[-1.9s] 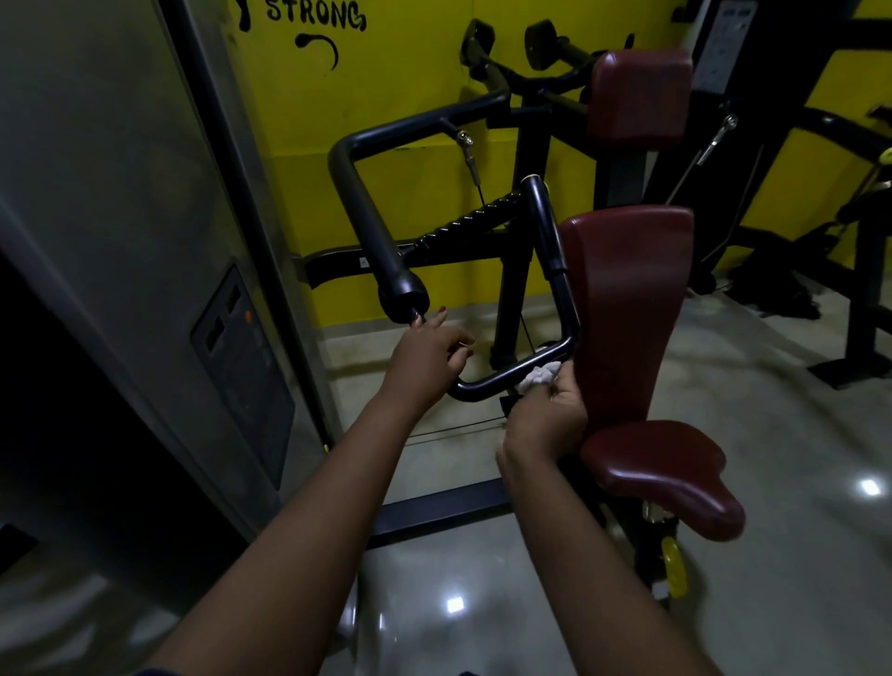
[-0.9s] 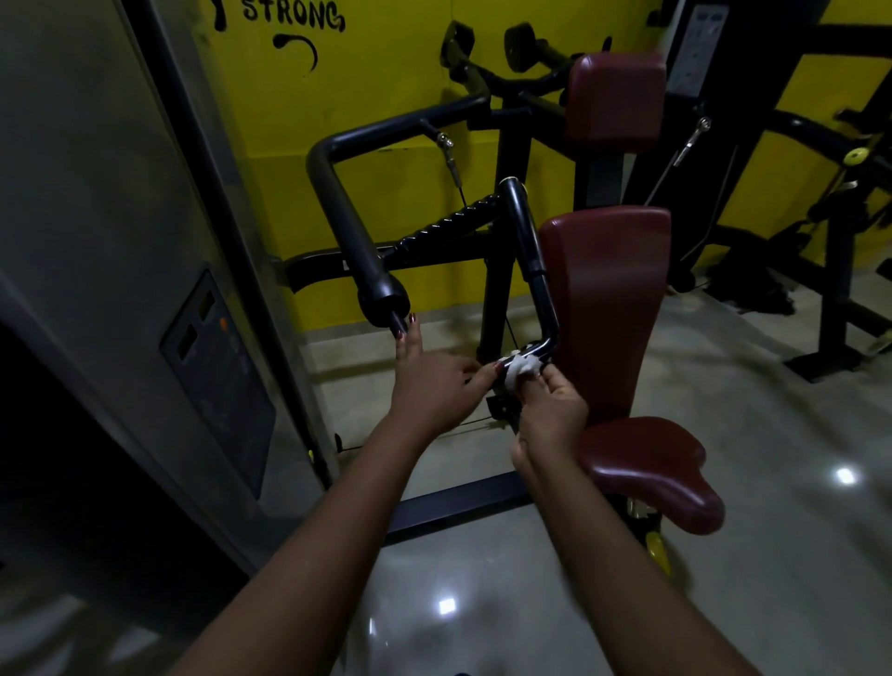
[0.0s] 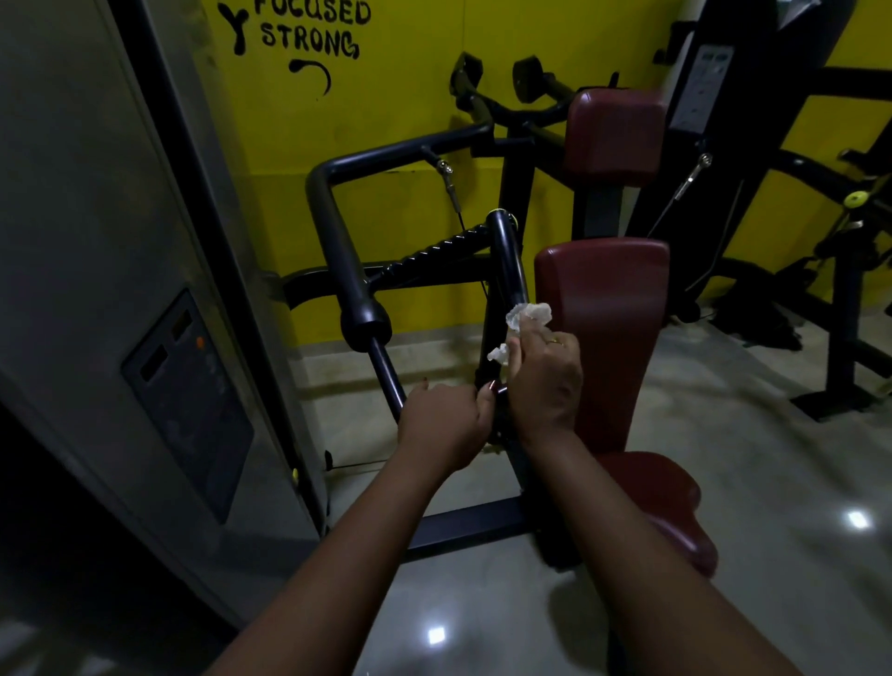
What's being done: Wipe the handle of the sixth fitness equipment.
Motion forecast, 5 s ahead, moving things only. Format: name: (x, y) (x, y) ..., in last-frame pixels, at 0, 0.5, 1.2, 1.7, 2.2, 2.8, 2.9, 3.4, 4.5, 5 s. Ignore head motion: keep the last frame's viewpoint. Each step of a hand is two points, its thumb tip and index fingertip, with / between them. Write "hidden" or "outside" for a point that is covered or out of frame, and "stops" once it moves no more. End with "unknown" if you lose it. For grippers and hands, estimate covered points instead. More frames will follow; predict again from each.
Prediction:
crumpled white wipe: (525, 321) (519, 322) (521, 276) (507, 236) (477, 277) (507, 232) (489, 237) (523, 304) (478, 215) (473, 234)
left hand: (489, 380)/(471, 411) (495, 382)/(465, 409) (511, 341)/(514, 339) (503, 323)/(510, 336) (477, 334)/(491, 336) (537, 320)/(515, 295) (539, 320)/(518, 294) (536, 322)/(521, 294) (530, 323)/(514, 294) (530, 322)/(513, 295)
right hand: (517, 349)/(530, 325) (519, 340)/(507, 323) (521, 291)/(519, 267) (508, 275)/(495, 237) (489, 247)/(481, 250) (504, 243)/(490, 240) (502, 245)/(486, 237) (517, 295)/(500, 291) (504, 200)/(489, 212) (484, 205)/(486, 225)

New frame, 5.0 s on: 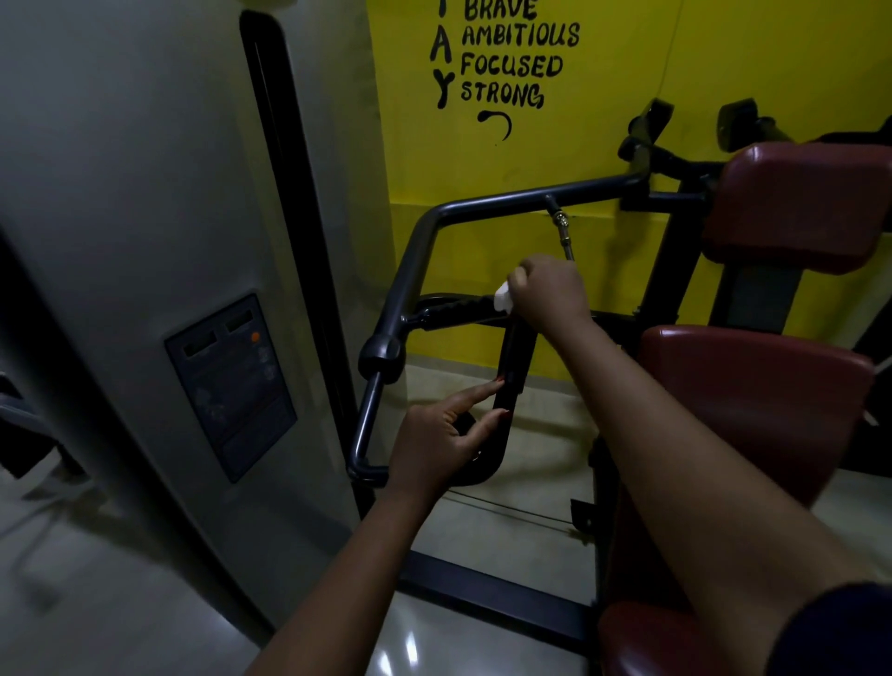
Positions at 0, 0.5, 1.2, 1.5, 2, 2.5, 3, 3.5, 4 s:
crumpled white wipe: (505, 295) (504, 332) (493, 436) (455, 406) (407, 320) (413, 303) (457, 304) (501, 278) (498, 286)
left hand: (500, 408)/(497, 372) (502, 408)/(497, 376) (437, 382)/(459, 404) (435, 386)/(450, 397) (373, 346)/(381, 342) (382, 328)/(396, 321) (394, 327)/(399, 325) (414, 322)/(441, 302) (433, 323)/(440, 311)
right hand: (523, 268)/(522, 290) (527, 344)/(499, 348) (498, 441)/(514, 407) (460, 439)/(455, 400) (403, 348)/(403, 300) (404, 316)/(416, 288) (454, 310)/(474, 282) (484, 304)/(506, 272) (465, 313)/(479, 307)

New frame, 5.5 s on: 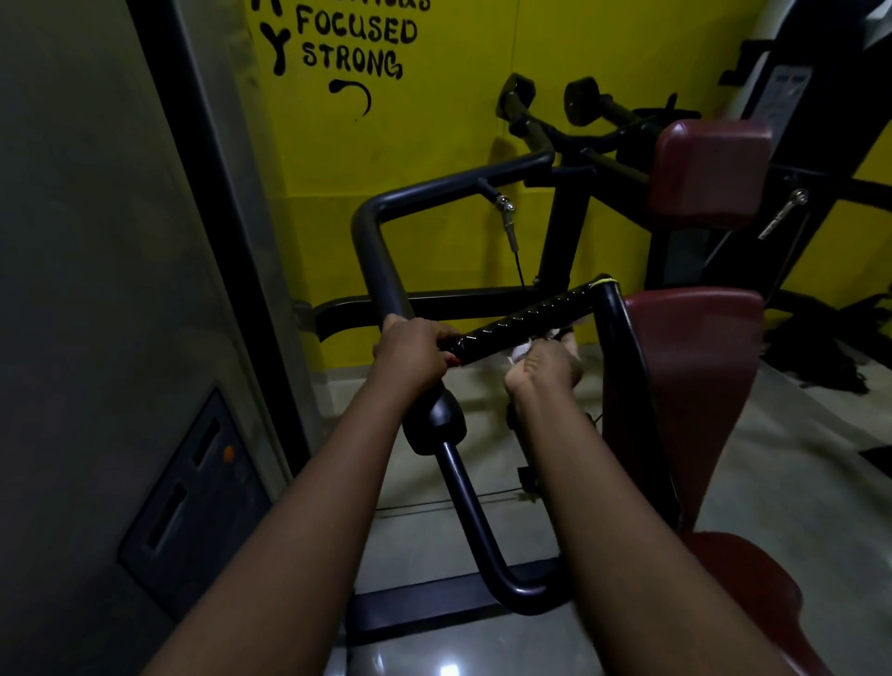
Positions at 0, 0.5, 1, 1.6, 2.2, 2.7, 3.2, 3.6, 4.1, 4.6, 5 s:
crumpled white wipe: (527, 347) (531, 321) hidden hidden hidden (520, 314) (527, 317) (521, 313) (503, 316) (544, 304) (592, 274)
left hand: (456, 350)/(459, 324) (445, 346)/(459, 323) (451, 355)/(439, 351) (426, 349)/(423, 347) (483, 361)/(460, 346) (498, 344)/(490, 327) (496, 350)/(493, 328) (509, 338)/(496, 322) (507, 338)/(485, 314) (508, 336)/(502, 303) (549, 318)/(539, 296)
right hand: (533, 348)/(549, 325) (509, 333)/(523, 323) (471, 332)/(469, 324) (445, 343)/(446, 354) (480, 347)/(473, 334) (513, 305)/(520, 306) (544, 310)/(525, 310) (520, 300)/(516, 315) (500, 314)/(500, 326) (555, 292)/(536, 305) (610, 278)/(597, 266)

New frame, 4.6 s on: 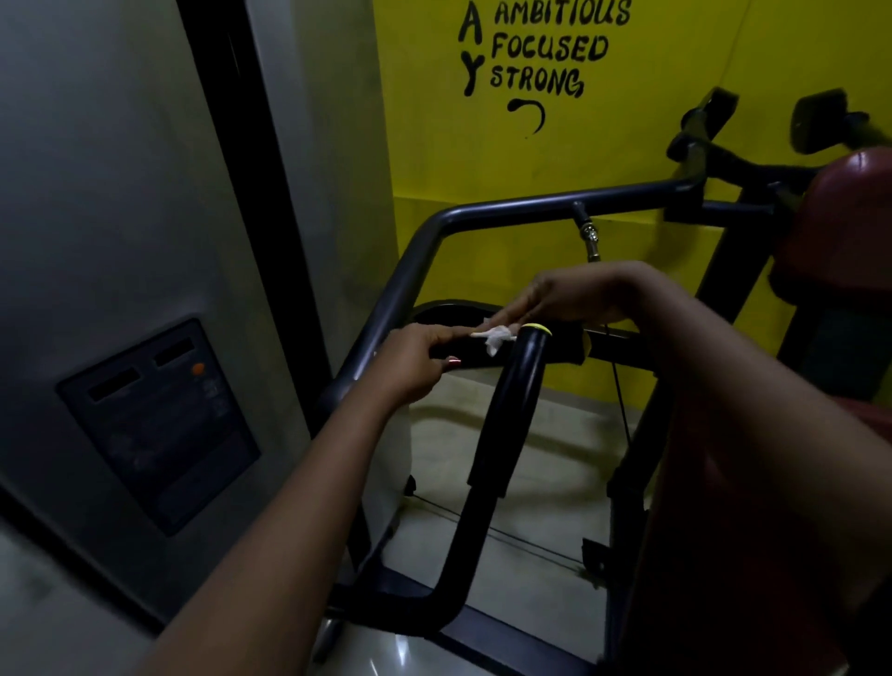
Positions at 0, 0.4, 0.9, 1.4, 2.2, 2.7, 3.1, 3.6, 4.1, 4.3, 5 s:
crumpled white wipe: (498, 339) (549, 319) (588, 338) (583, 346) (585, 368) (499, 323) (465, 330) (494, 347) (434, 339) (496, 334) (559, 332)
left hand: (458, 361)/(470, 327) (501, 355)/(508, 330) (496, 355)/(506, 340) (496, 355)/(508, 334) (493, 352)/(501, 338) (469, 358)/(494, 340) (438, 331)/(459, 320) (440, 310)/(453, 320) (394, 295)/(428, 325) (440, 321)/(450, 335) (485, 344)/(483, 320)
right hand: (513, 329)/(491, 337) (574, 329)/(559, 311) (595, 344)/(580, 335) (583, 346)/(573, 343) (570, 372)/(581, 379) (527, 363)/(503, 336) (468, 365)/(439, 345) (497, 362)/(505, 319) (446, 363)/(435, 339) (528, 369)/(499, 336) (543, 314)/(508, 324)

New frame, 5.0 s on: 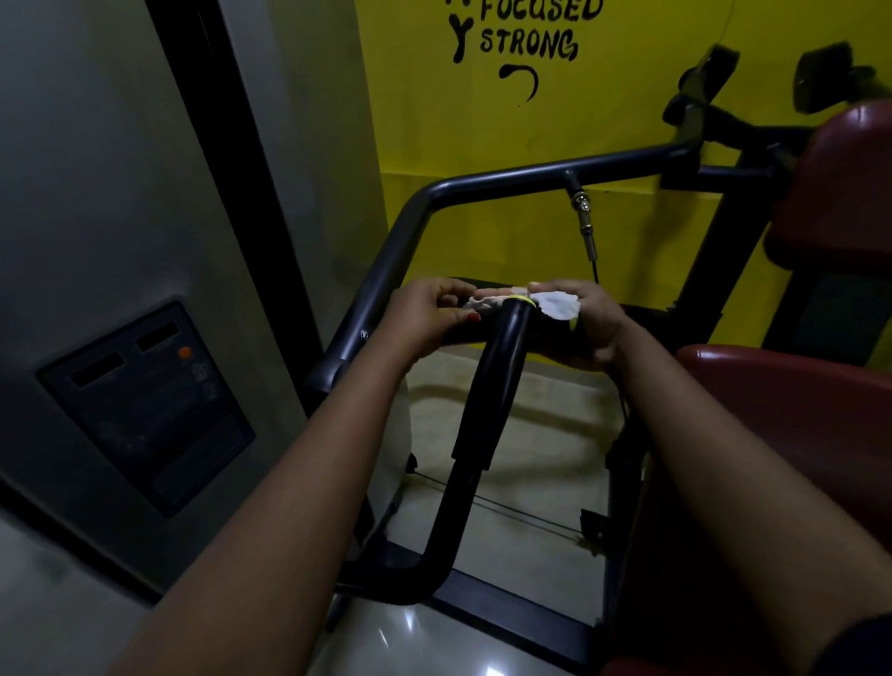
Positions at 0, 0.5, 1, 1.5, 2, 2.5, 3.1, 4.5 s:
crumpled white wipe: (546, 304) (571, 317) (564, 313) (649, 366) outside hidden hidden outside
left hand: (472, 319)/(470, 295) (468, 320)/(481, 309) (551, 271)/(548, 283) (667, 333)/(662, 328) outside unknown
right hand: (529, 286)/(495, 298) (541, 302)/(505, 315) (574, 294)/(562, 302) (671, 323)/(675, 342) outside unknown

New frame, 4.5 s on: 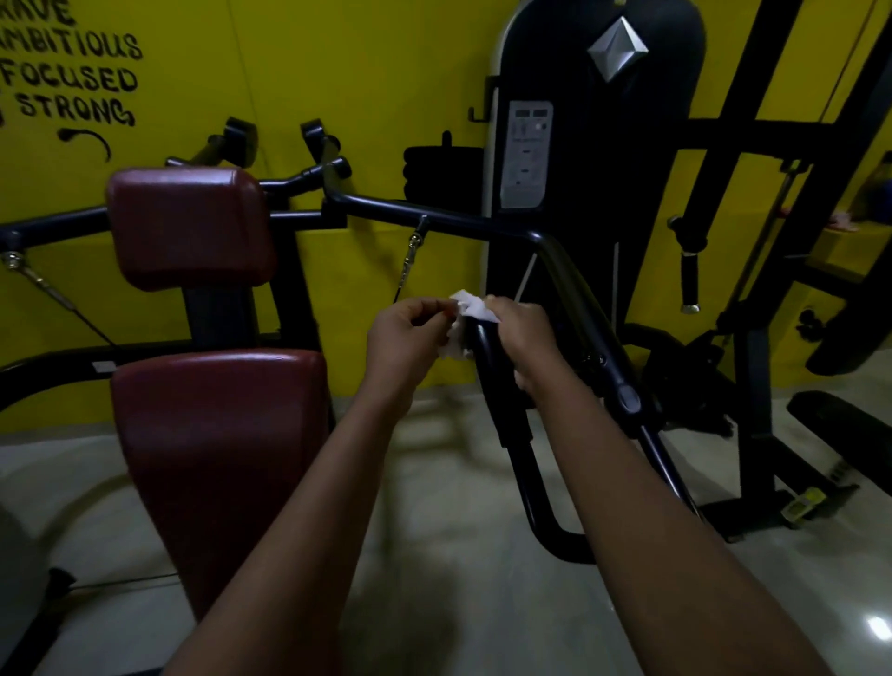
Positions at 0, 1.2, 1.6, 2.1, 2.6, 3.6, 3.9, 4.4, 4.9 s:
crumpled white wipe: (467, 312) (499, 335) (473, 332) (505, 344) (513, 407) (536, 465) (524, 453) (537, 486) (506, 496)
left hand: (451, 314)/(461, 307) (422, 322)/(470, 304) (466, 317)/(473, 304) (470, 317)/(469, 303) (463, 320)/(467, 309) (532, 381)/(482, 313) (535, 396)/(481, 322) (525, 424)/(478, 344) (515, 416)/(471, 346)
right hand: (479, 304)/(470, 330) (499, 404)/(500, 363) (488, 314)/(479, 324) (495, 319)/(469, 359) (506, 433)/(520, 383) (556, 517)/(554, 470) (516, 536)/(531, 519) (539, 510)/(542, 500) (520, 449)/(504, 469)

